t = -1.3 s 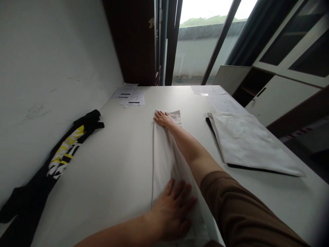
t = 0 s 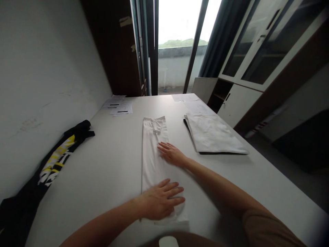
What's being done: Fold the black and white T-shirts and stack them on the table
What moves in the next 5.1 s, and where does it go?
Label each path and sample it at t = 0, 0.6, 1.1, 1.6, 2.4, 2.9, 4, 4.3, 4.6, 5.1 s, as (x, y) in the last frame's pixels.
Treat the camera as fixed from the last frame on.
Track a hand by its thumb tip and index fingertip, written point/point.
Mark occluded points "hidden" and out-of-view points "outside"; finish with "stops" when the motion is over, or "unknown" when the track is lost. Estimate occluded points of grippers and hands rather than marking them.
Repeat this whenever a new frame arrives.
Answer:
white T-shirt: (158, 163) (157, 164) (159, 164) (161, 167) (161, 167) (161, 163) (161, 167) (161, 180) (160, 172) (158, 154)
left hand: (175, 211)/(185, 201) (171, 202)/(181, 193) (155, 170)/(158, 160) (146, 202)/(158, 189) (143, 206)/(155, 190) (153, 199)/(161, 190) (154, 208)/(152, 211) (149, 228)/(151, 235) (149, 167)/(154, 171) (148, 129)/(155, 134)
right hand: (162, 155)/(157, 148) (161, 147)/(159, 140) (169, 173)/(162, 161) (191, 205)/(179, 196) (176, 217)/(161, 206) unknown

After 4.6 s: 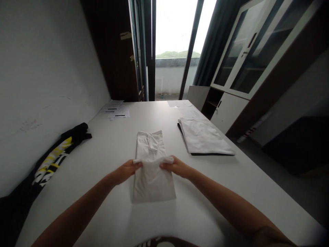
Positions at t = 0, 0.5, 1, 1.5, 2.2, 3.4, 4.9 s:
white T-shirt: (153, 168) (152, 154) (151, 152) (152, 152) (151, 150) (151, 149) (150, 145)
left hand: (142, 163)/(148, 167) (144, 131)/(150, 135) (144, 132)/(142, 129) (146, 135)/(147, 132) (150, 137)/(150, 132) (143, 132)/(144, 129) (157, 150)/(160, 144)
right hand: (161, 167)/(160, 169) (156, 136)/(156, 137) (158, 132)/(158, 134) (160, 131)/(161, 133) (154, 136)/(153, 132) (155, 135)/(154, 133) (161, 158)/(157, 157)

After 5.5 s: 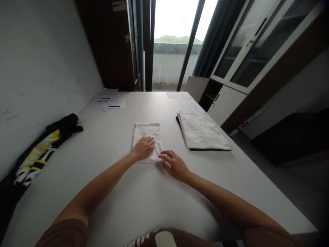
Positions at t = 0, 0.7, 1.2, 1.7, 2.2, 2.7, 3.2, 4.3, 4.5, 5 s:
white T-shirt: (147, 142) (147, 142) (147, 141) (147, 142) (147, 142) (146, 142) (147, 147) (148, 152) stops
left hand: (154, 147)/(156, 142) (133, 164)/(142, 155) (131, 160)/(140, 158) (132, 160)/(140, 156) (136, 160)/(140, 160) (140, 165)/(138, 164) (143, 172)/(137, 171) (148, 148)/(151, 142) (145, 138)/(145, 132) (138, 137)/(138, 131)
right hand: (163, 162)/(158, 157) (153, 169)/(149, 162) (147, 163)/(145, 161) (147, 159)/(147, 160) (146, 164)/(143, 158) (146, 164)/(145, 162) (148, 166)/(149, 166) (150, 142)/(149, 134) (150, 141)/(151, 133) (152, 138)/(153, 130)

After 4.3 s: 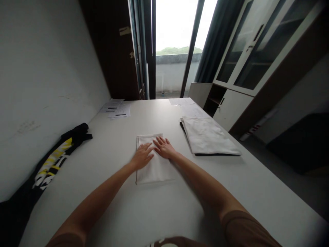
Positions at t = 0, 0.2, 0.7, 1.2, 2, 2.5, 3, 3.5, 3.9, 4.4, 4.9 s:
left hand: (153, 155)/(155, 148) (149, 145)/(149, 139) (143, 144)/(143, 139) (148, 150)/(147, 142) (150, 151)/(148, 143) (149, 151)/(147, 143) (144, 149)/(144, 142) (141, 147)/(140, 141) (143, 150)/(142, 143) stops
right hand: (154, 149)/(154, 141) (155, 148)/(155, 140) (156, 145)/(157, 137) (159, 142)/(160, 135) (158, 144)/(157, 138) (160, 142)/(157, 136) (151, 155)/(149, 146) (154, 151)/(152, 144) (157, 149)/(154, 143) (160, 147)/(161, 141) (158, 148)/(155, 143)

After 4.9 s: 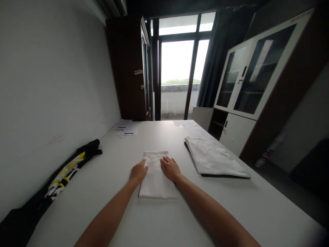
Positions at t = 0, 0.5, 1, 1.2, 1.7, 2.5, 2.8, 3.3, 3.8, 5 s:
white T-shirt: (157, 174) (156, 174) (157, 174) (158, 171) (158, 172) (159, 171) (159, 170) (160, 170) (161, 173) (196, 137)
left hand: (146, 166)/(146, 160) (147, 166)/(147, 162) (147, 166)/(147, 160) (148, 167)/(148, 160) (155, 172)/(155, 163) (149, 168)/(148, 161) (151, 168)/(149, 159) (156, 171)/(157, 158) (155, 163)/(157, 159) (151, 166)/(149, 158)
right hand: (162, 165)/(160, 160) (160, 164)/(158, 158) (155, 159)/(154, 154) (160, 156)/(160, 152) (163, 166)/(164, 158) (170, 167)/(169, 165) (167, 170)/(166, 164) (166, 170)/(162, 166) (163, 167)/(163, 172) (200, 135)/(201, 136)

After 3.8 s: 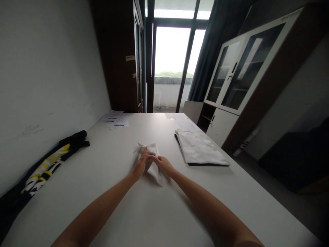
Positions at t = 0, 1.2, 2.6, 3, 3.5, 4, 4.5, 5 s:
white T-shirt: (151, 163) (186, 129) (198, 144) (198, 144) (197, 145) (200, 144) stops
black T-shirt with yellow and white print: (47, 168) (47, 168) (47, 168) (47, 168) (47, 168) (47, 168) (56, 159) (118, 167)
left hand: (145, 154)/(148, 150) (141, 156)/(140, 149) (143, 158)/(142, 150) (142, 158)/(142, 150) (142, 159)/(142, 151) (129, 156)/(130, 150) (52, 170)/(46, 169) (125, 155)/(127, 157)
right hand: (153, 157)/(153, 162) (190, 127)/(190, 128) (192, 155)/(194, 151) (195, 155)/(193, 153) (195, 149)/(197, 144) (195, 151)/(200, 146) (174, 152)/(172, 148) (150, 153)/(148, 154)

